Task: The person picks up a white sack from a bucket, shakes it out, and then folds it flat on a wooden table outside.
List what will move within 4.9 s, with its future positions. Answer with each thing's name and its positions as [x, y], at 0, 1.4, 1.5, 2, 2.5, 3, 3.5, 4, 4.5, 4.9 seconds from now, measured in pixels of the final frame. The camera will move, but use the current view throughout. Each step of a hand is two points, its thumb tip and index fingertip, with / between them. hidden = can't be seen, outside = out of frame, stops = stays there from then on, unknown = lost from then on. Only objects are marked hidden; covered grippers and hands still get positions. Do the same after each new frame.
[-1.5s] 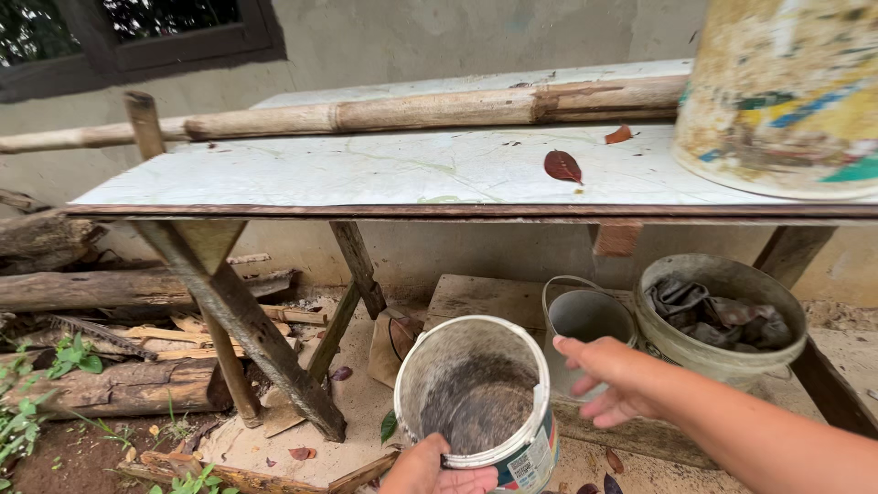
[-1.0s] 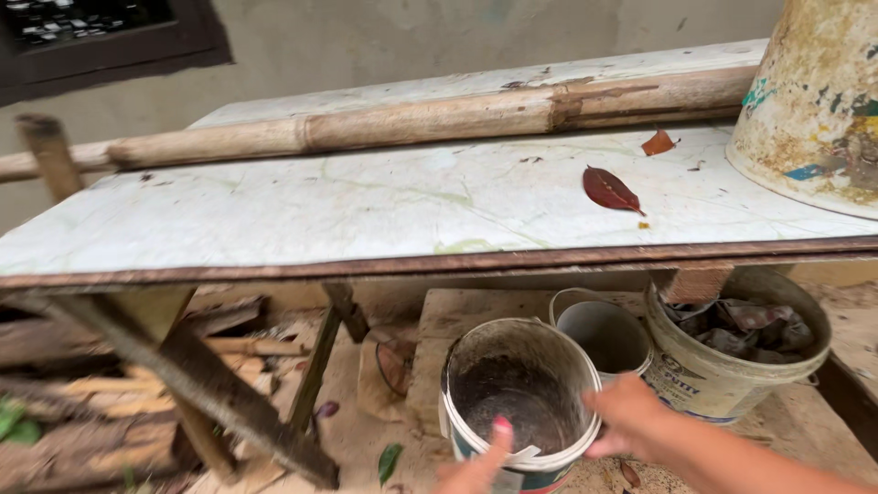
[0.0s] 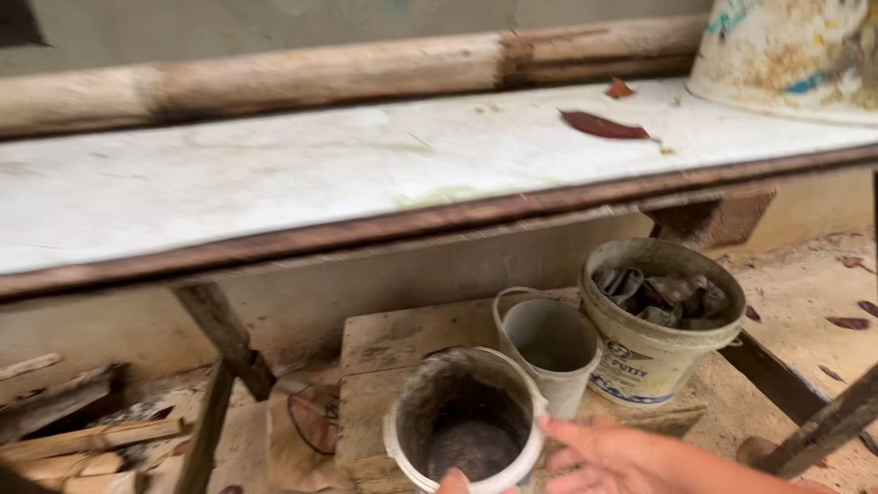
small teal-labelled Maritex paint bucket: [466, 425] [425, 367] [426, 361] [430, 363] [454, 355] stops
worn white bucket with green and yellow patches: [793, 58] [793, 58] [793, 58] [793, 58] [793, 58] [793, 58] [793, 58] [793, 58] outside outside
left hand: [472, 438]/[474, 460] [427, 389]/[433, 399] [425, 386]/[430, 395] [436, 371]/[437, 386] [471, 374]/[474, 397] [558, 315]/[560, 326] [801, 261]/[782, 276] outside outside outside
right hand: [546, 420]/[561, 436] [562, 414]/[547, 359] [559, 415]/[545, 360] [557, 426]/[542, 370] [575, 411]/[559, 350] [679, 339]/[693, 307] outside/[855, 261] outside outside outside

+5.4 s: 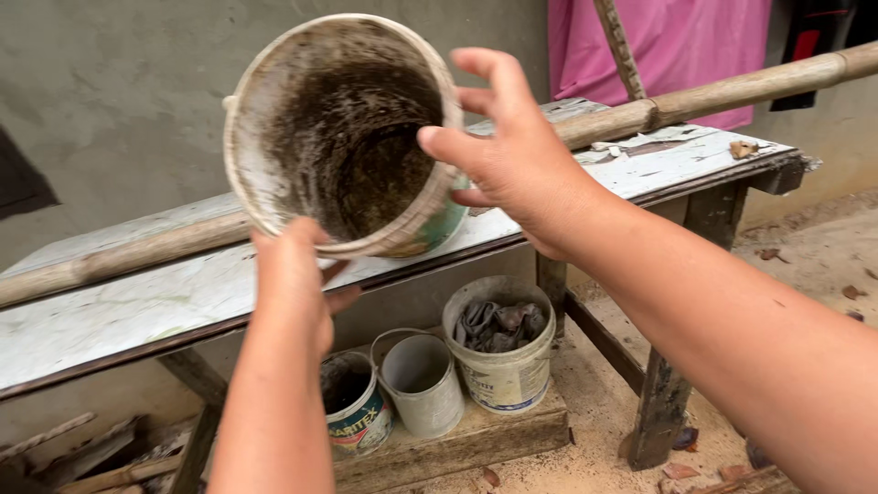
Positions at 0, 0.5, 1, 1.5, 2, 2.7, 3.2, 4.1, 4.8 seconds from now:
worn white bucket with green and yellow patches: [350, 140] [288, 216] outside outside outside [559, 442] outside outside outside
left hand: [325, 231]/[288, 205] [210, 361]/[181, 310] outside outside outside outside [513, 473]/outside outside outside
right hand: [430, 137]/[459, 68] [350, 241]/[336, 181] outside outside outside [693, 451]/[700, 453] outside outside outside

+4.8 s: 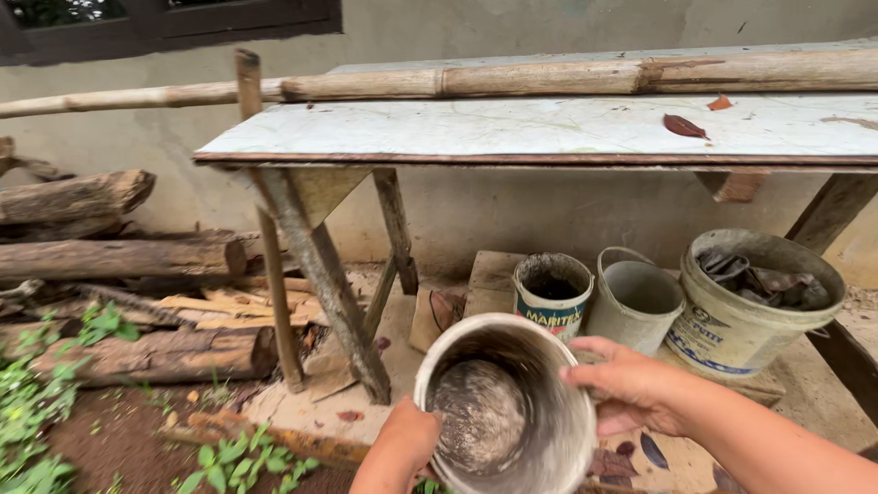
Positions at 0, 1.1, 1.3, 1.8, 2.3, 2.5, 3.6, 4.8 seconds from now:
small teal-labelled Maritex paint bucket: [551, 296] [551, 296] [551, 296] [551, 296] [550, 295] [553, 291] [507, 240] [464, 267]
worn white bucket with green and yellow patches: [502, 409] [465, 319] [471, 319] [483, 296] [491, 295] [496, 294] [511, 288] [519, 290]
plain grey pail with plastic handle: [634, 307] [634, 307] [634, 307] [634, 307] [634, 307] [634, 307] [634, 307] [586, 298]
left hand: [437, 415]/[438, 408] [446, 328]/[433, 332] [452, 331]/[445, 334] [476, 311]/[449, 299] [487, 303]/[485, 313] [489, 303]/[489, 313] [496, 305]/[476, 294] [517, 293]/[487, 305]
right hand: [566, 374]/[575, 349] [488, 309]/[514, 309] [499, 312]/[518, 311] [554, 338]/[554, 311] [558, 344]/[549, 308] [558, 330]/[555, 299] [521, 250]/[531, 244] [578, 311]/[585, 302]

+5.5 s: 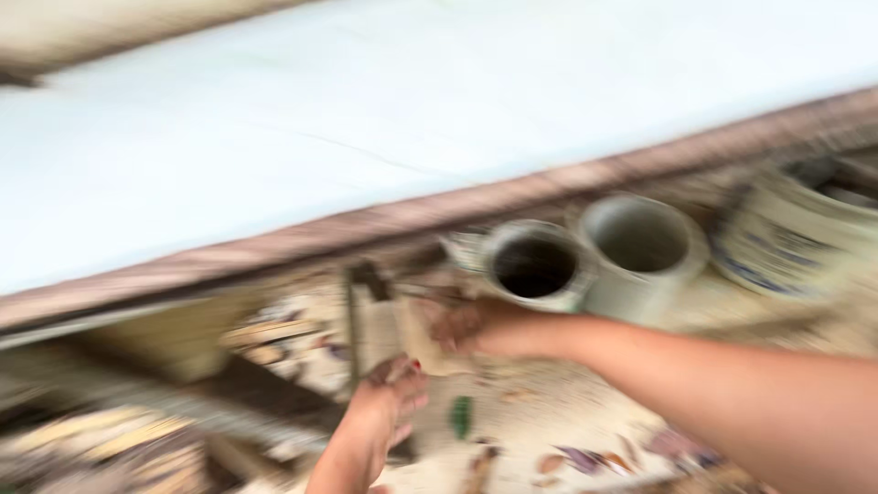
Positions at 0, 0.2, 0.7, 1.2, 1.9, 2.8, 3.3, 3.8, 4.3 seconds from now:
wooden-handled hoe: [309, 404] [309, 404] [43, 317] outside outside outside outside outside outside
left hand: [419, 379]/[415, 368] [268, 422]/[269, 408] outside outside outside outside outside outside outside
right hand: [447, 349]/[447, 346] [299, 464]/[286, 440] outside outside outside unknown

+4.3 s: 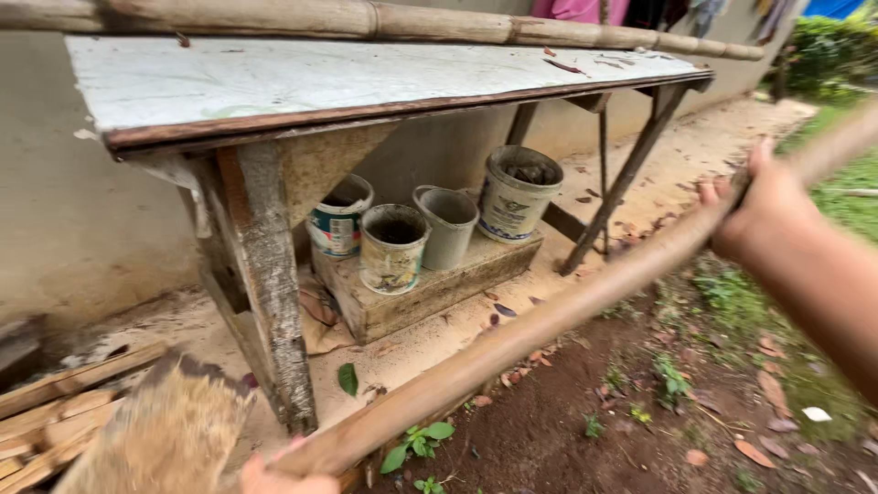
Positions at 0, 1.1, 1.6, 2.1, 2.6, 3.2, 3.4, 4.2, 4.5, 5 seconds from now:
wooden-handled hoe: [528, 329] [356, 397] [353, 390] [451, 253] [580, 173] [596, 126] [590, 56] [546, 74] [546, 57] [515, 13]
left hand: [289, 434]/[285, 432] outside/[9, 462] outside outside/[34, 265] [357, 68]/[356, 90] [424, 38]/[419, 56] [445, 6]/[433, 21] [424, 31]/[415, 39] outside/[396, 15] outside
right hand: [784, 66]/[745, 118] [481, 367]/[465, 342] [505, 345]/[483, 322] [578, 246]/[552, 214] [677, 212]/[659, 178] [655, 158]/[628, 130] [629, 84]/[619, 64] [576, 94]/[577, 76] [576, 77]/[576, 63] [562, 41]/[562, 23]

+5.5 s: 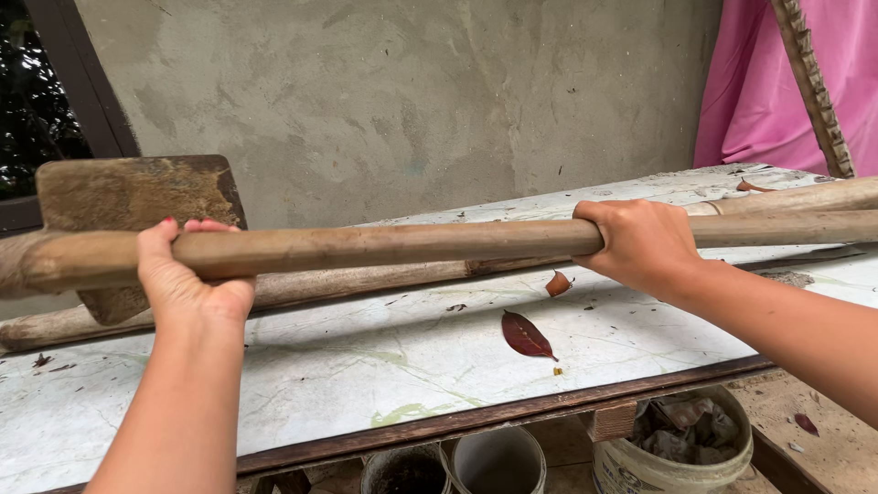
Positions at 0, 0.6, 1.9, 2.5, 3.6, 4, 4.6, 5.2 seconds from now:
wooden-handled hoe: [432, 243] [344, 158] hidden outside outside outside outside outside
left hand: [174, 215]/[182, 228] outside outside outside outside outside outside outside
right hand: [573, 255]/[584, 234] [551, 188]/[558, 163] unknown

